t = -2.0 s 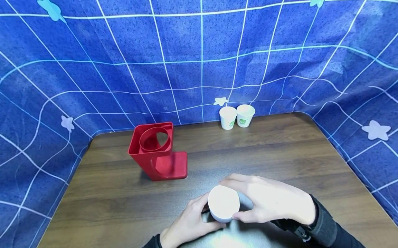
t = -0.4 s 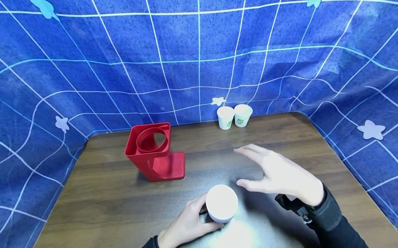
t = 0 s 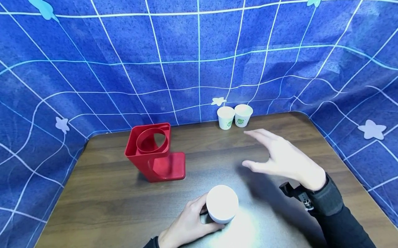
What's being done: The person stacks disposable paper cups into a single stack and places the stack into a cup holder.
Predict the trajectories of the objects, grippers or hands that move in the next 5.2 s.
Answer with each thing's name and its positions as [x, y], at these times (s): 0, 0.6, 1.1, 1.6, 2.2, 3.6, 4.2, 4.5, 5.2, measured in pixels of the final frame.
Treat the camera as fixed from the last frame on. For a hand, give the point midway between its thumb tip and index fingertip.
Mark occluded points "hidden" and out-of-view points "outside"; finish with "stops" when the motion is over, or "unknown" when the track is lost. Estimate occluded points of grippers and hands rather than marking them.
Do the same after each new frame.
white paper cup with green print: [243, 116] [243, 116] [243, 116] [243, 116] [241, 115] [249, 127] [249, 129] [245, 130] [236, 142]
right hand: [241, 147] [245, 120] [245, 109] [244, 109] [241, 110] [249, 123] [248, 126] [245, 128] [236, 142]

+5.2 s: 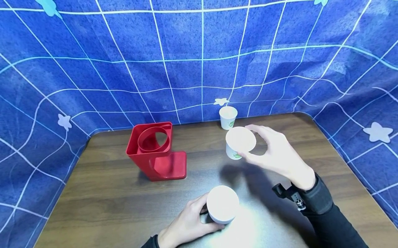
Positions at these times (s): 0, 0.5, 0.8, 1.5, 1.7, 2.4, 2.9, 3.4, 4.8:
stack of white paper cups: [223, 205] [222, 204] [222, 205] [222, 209] [222, 213] [222, 215] [222, 214] [222, 212] [222, 205]
white paper cup with green print: [239, 143] [233, 156] [231, 165] [229, 185] [228, 190] [224, 200] [224, 201] stops
right hand: [239, 142] [233, 156] [230, 166] [228, 184] [228, 188] [221, 200] [220, 201] [220, 202] [221, 205]

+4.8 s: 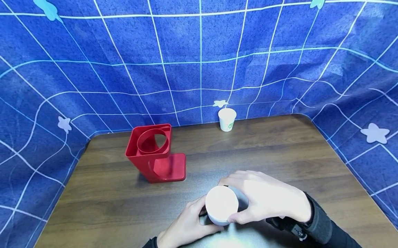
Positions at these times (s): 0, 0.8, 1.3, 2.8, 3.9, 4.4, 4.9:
white paper cup with green print: [227, 120] [227, 120] [227, 120] [227, 120] [227, 123] [234, 133] [233, 139]
right hand: [219, 206] [219, 207] [225, 180] [229, 116] [226, 119] [232, 128] [232, 137]

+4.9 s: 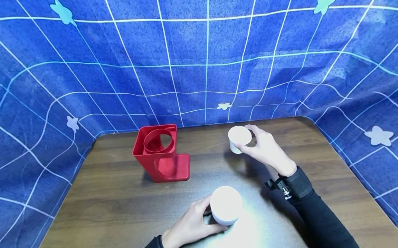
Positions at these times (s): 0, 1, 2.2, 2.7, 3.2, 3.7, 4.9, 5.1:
stack of white paper cups: [226, 205] [226, 205] [225, 213] [225, 217] [226, 216] [225, 212] [224, 199] [223, 192]
white paper cup with green print: [239, 139] [237, 153] [232, 187] [230, 194] [229, 198] [227, 200] hidden hidden
left hand: [223, 212] [223, 213] [223, 213] [223, 213] [222, 213] [221, 212] [219, 207] [217, 199]
right hand: [236, 138] [234, 152] [229, 187] [226, 194] [226, 197] [224, 201] [215, 198] [215, 187]

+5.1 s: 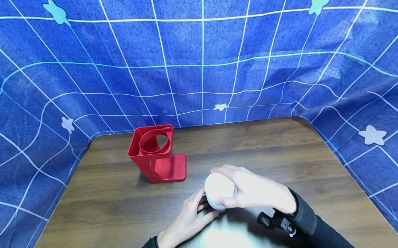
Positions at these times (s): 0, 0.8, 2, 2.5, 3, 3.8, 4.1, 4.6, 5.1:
stack of white paper cups: [219, 192] [224, 165] [226, 160] [227, 160] [226, 160] [226, 159] [226, 159] [222, 150] [209, 124]
left hand: [213, 200] [217, 169] [196, 156] [141, 130] [130, 137] [128, 140] stops
right hand: [211, 187] [218, 156] [221, 149] [222, 150] [221, 150] [221, 151] [220, 150] [217, 139] [203, 110]

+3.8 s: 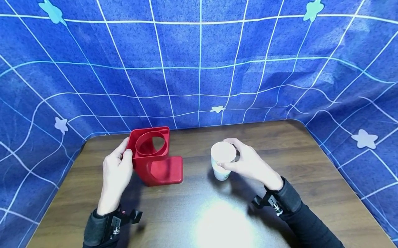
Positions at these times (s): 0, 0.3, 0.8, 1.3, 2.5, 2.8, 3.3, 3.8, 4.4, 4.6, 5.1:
stack of white paper cups: [223, 161] [222, 161] [219, 152] [207, 126] [148, 129] [147, 134] [152, 147] [157, 156] stops
left hand: [123, 141] [123, 142] [124, 142] [123, 143] [124, 143] [124, 143] [124, 144] [125, 143] [127, 144] [127, 146] [127, 155]
right hand: [217, 153] [217, 152] [214, 142] [200, 113] [138, 117] [138, 128] [141, 133] [146, 135] [161, 153] [171, 154] [175, 166]

